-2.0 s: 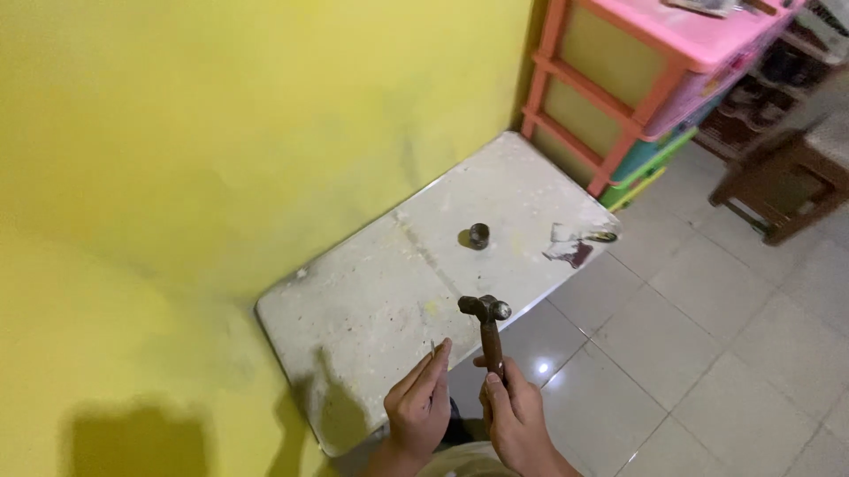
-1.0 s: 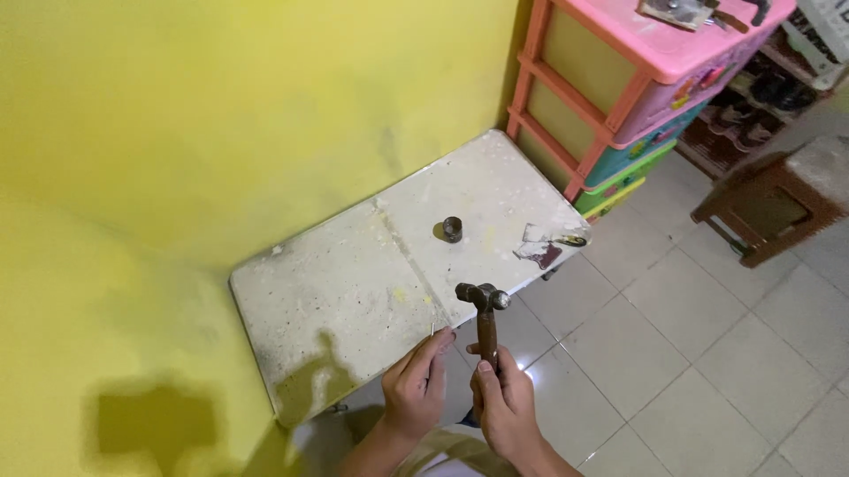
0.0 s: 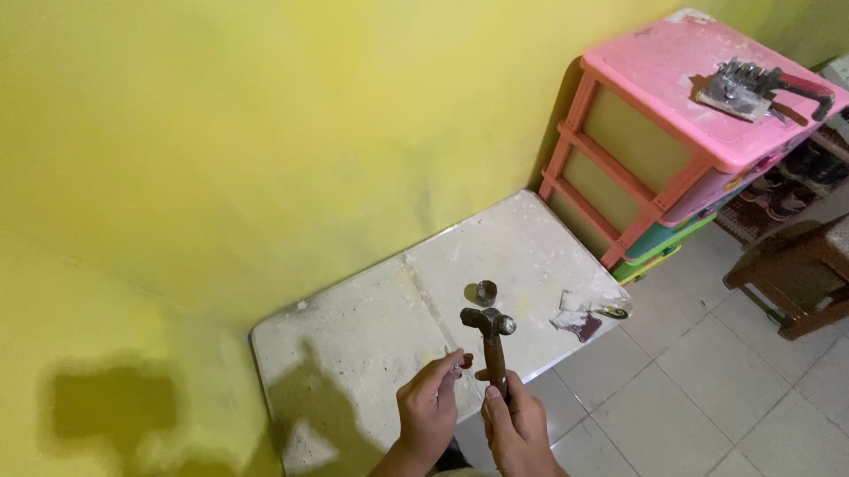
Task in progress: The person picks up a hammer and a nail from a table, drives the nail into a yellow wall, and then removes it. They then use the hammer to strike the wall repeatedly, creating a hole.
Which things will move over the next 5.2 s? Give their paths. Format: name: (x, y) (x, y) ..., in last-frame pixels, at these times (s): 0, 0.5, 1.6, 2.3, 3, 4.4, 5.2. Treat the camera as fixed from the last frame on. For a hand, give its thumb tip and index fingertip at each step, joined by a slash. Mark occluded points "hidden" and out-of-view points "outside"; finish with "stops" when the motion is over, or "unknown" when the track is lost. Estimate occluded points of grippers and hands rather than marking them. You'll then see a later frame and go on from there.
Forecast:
ball-peen hammer with wooden handle: (494, 350) (487, 305) (480, 168) (439, 41) outside outside outside
thin metal nail: (446, 351) (442, 317) hidden hidden hidden hidden hidden
left hand: (453, 369)/(459, 349) (451, 331)/(459, 320) (444, 198)/(452, 194) (390, 31)/(383, 29) outside outside outside
right hand: (489, 388)/(477, 376) (487, 340)/(475, 332) (485, 197)/(474, 198) (442, 68)/(430, 74) outside outside outside

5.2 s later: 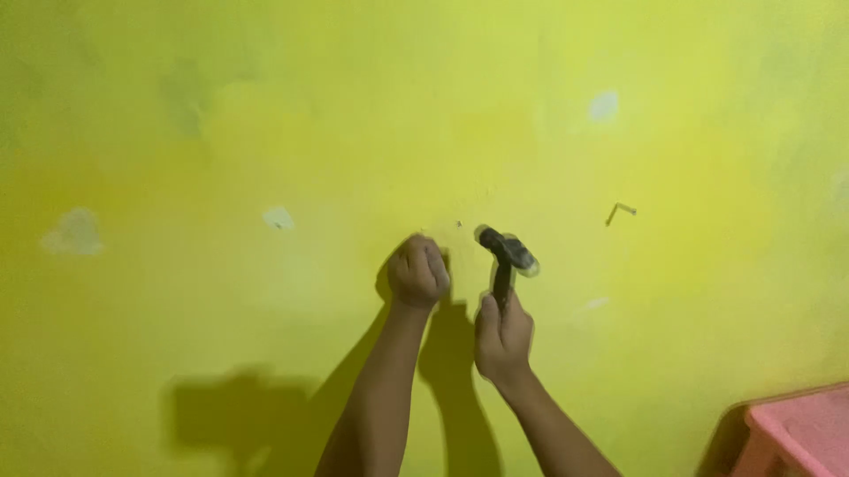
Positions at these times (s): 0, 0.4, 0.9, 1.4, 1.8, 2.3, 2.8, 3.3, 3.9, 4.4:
ball-peen hammer with wooden handle: (503, 272) (528, 323) (502, 290) (484, 269) (511, 283) (475, 259) (534, 329) (516, 287) (519, 282) (480, 260)
right hand: (484, 294)/(481, 294) (491, 319)/(507, 291) (482, 310)/(481, 317) (486, 308)/(487, 304) (484, 304)/(480, 314) (481, 297)/(480, 309) (488, 312)/(494, 289) (490, 309)/(486, 315) (490, 306)/(486, 320) (480, 294)/(480, 308)

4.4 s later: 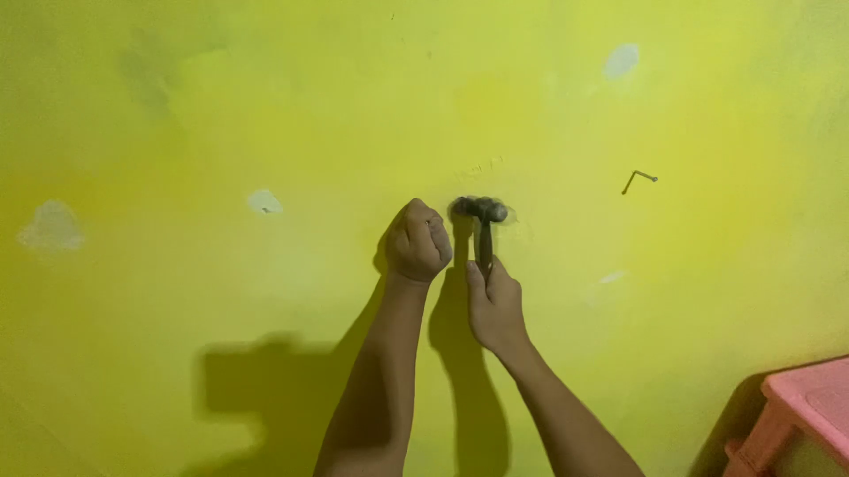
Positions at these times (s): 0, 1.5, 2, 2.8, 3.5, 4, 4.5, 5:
ball-peen hammer with wooden handle: (484, 236) (483, 229) (574, 314) (507, 236) (576, 286) (500, 234) (485, 238) (570, 306)
right hand: (485, 272)/(485, 287) (478, 277)/(488, 281) (500, 279)/(494, 287) (488, 266)/(484, 276) (504, 267)/(506, 278) (488, 271)/(486, 278) (493, 275)/(492, 285) (498, 280)/(496, 276)

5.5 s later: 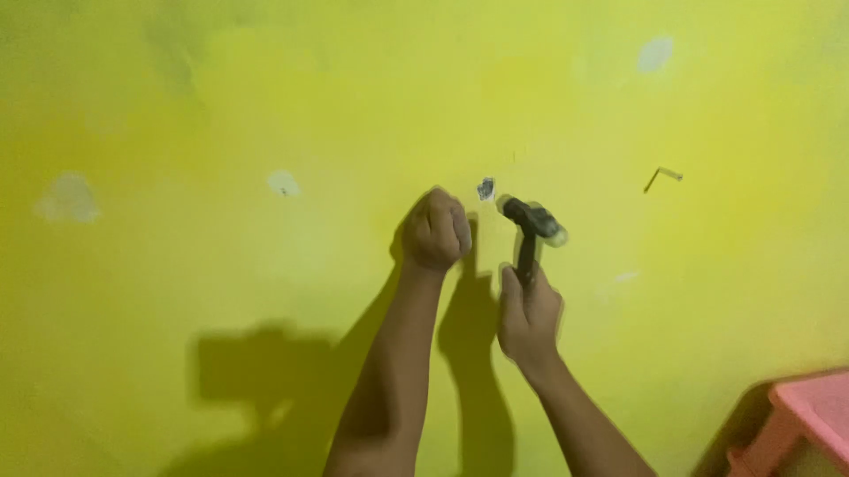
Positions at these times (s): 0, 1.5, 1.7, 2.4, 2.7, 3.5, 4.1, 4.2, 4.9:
ball-peen hammer with wooden handle: (528, 246) (558, 230) (515, 208) (589, 263) (562, 257) (514, 212) (511, 218) (580, 282) (510, 211)
right hand: (510, 272)/(507, 284) (518, 253)/(513, 259) (510, 249)/(506, 258) (519, 243)/(520, 263) (515, 250)/(512, 261) (494, 239)/(492, 242) (501, 256)/(502, 263) (513, 255)/(511, 263) (513, 255)/(515, 256)

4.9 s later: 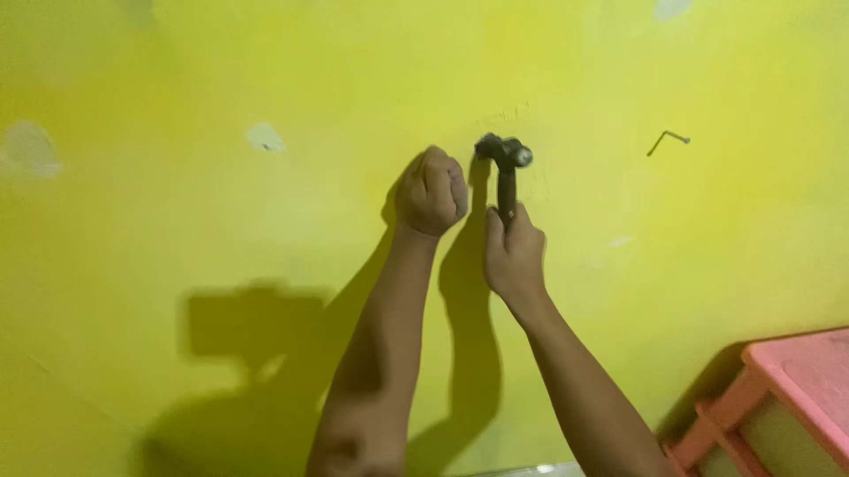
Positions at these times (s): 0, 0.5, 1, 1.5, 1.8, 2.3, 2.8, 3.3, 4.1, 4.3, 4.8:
ball-peen hammer with wooden handle: (507, 182) (585, 245) (524, 207) (512, 221) (511, 234) (499, 318) (499, 422) outside outside outside outside
left hand: (447, 161)/(447, 167) (446, 163)/(448, 172) (447, 167)/(451, 172) (443, 171)/(445, 178) (445, 208)/(444, 218) (446, 314)/(451, 325) (450, 420)/(457, 432) outside outside outside outside
right hand: (509, 227)/(511, 228) (517, 224)/(516, 225) (502, 230)/(500, 244) (516, 248)/(495, 268) (518, 264)/(493, 279) (502, 349)/(482, 364) (504, 459)/(486, 467) outside outside outside outside

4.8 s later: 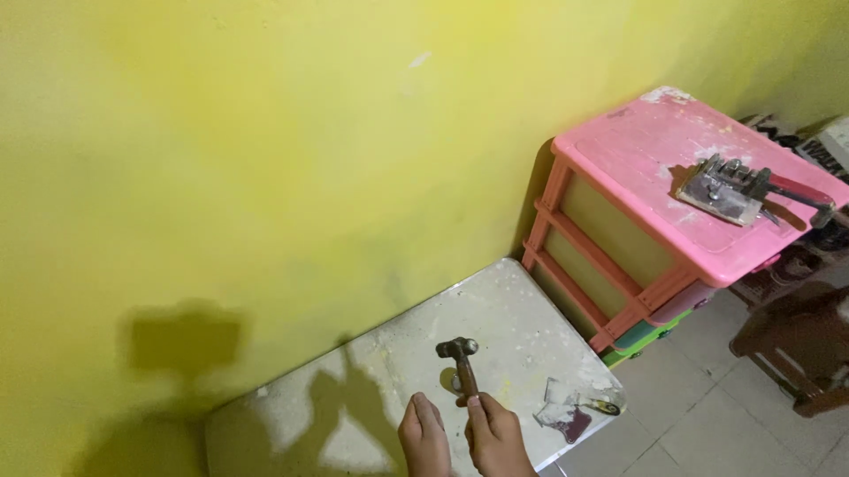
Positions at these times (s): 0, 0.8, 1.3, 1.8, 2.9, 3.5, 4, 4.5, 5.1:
ball-peen hammer with wooden handle: (464, 370) (517, 356) (510, 363) (510, 347) (529, 188) (453, 19) (445, 16) (446, 14) (455, 1)
left hand: (418, 398)/(436, 420) (464, 402)/(481, 404) (463, 409)/(465, 395) (472, 398)/(483, 395) (471, 180)/(467, 181) outside outside outside outside
right hand: (475, 401)/(459, 409) (526, 387)/(513, 393) (515, 399)/(501, 402) (516, 381)/(502, 383) (537, 211)/(520, 218) (454, 53)/(438, 63) (446, 44)/(429, 53) (443, 40)/(429, 49) (445, 30)/(430, 41)

